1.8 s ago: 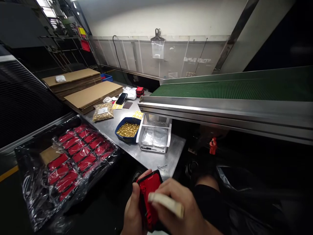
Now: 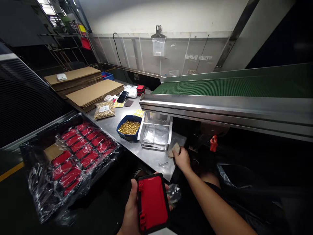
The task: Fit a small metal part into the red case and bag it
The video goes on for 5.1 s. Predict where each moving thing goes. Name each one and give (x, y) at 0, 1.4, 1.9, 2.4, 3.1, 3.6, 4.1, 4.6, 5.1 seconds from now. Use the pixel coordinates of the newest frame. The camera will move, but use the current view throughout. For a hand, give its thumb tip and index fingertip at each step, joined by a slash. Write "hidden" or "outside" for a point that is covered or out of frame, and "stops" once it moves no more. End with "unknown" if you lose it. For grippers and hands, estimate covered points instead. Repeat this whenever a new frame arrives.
red and black plastic case: (153, 202) hidden (154, 210) (150, 214) (146, 217) (150, 219) (152, 222) (152, 224) (150, 205)
metal nail clippers: (163, 164) (163, 164) (163, 164) (162, 164) (173, 174) (174, 196) (177, 198) (177, 201) (179, 195)
small clear plastic bag: (174, 194) hidden hidden hidden (131, 193) (135, 193) (138, 195) (139, 195) (145, 198)
right hand: (174, 151)/(178, 147) (171, 184)/(163, 185) (169, 221)/(161, 188) (163, 167)/(163, 161) (172, 176)/(171, 165) (174, 203)/(172, 192) (178, 204)/(175, 192) (178, 210)/(174, 197) (181, 202)/(180, 190)

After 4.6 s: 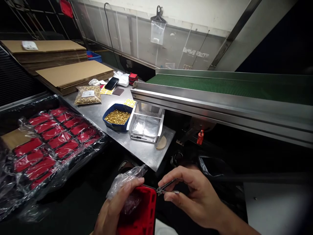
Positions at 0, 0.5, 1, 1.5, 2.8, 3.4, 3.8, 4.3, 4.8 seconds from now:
red and black plastic case: (138, 211) (137, 194) (139, 191) (131, 206) hidden hidden (129, 222) (132, 224) (135, 228)
metal nail clippers: (167, 188) (169, 183) (160, 195) (158, 164) (152, 157) (148, 168) (128, 203) (127, 204) (130, 206)
small clear plastic bag: (126, 184) (132, 187) (133, 187) (152, 197) hidden hidden hidden hidden hidden
left hand: outside/(127, 186) (147, 214)/(132, 171) (144, 198)/(138, 170) (112, 180)/(140, 176) unknown
right hand: (167, 197)/(163, 185) (170, 189)/(169, 178) (162, 200)/(164, 186) (157, 165)/(158, 161) (154, 162)/(154, 159) (150, 170)/(149, 169) (134, 209)/(129, 206) (133, 213)/(127, 211) (135, 213)/(132, 217)

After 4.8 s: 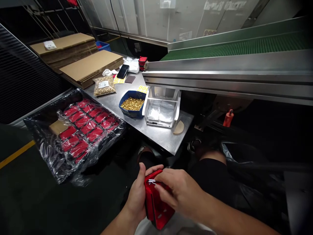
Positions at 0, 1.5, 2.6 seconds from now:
red and black plastic case: (159, 201) (159, 194) (161, 201)
right hand: (158, 189)/(156, 192) (160, 189)/(155, 189) (160, 184)/(153, 178)

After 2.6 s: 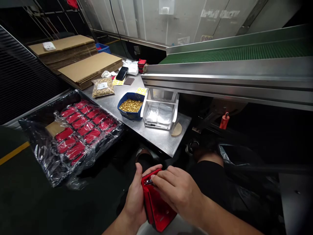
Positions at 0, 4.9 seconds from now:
metal nail clippers: (149, 182) (164, 146)
right hand: (157, 186)/(150, 180) (166, 180)/(168, 179)

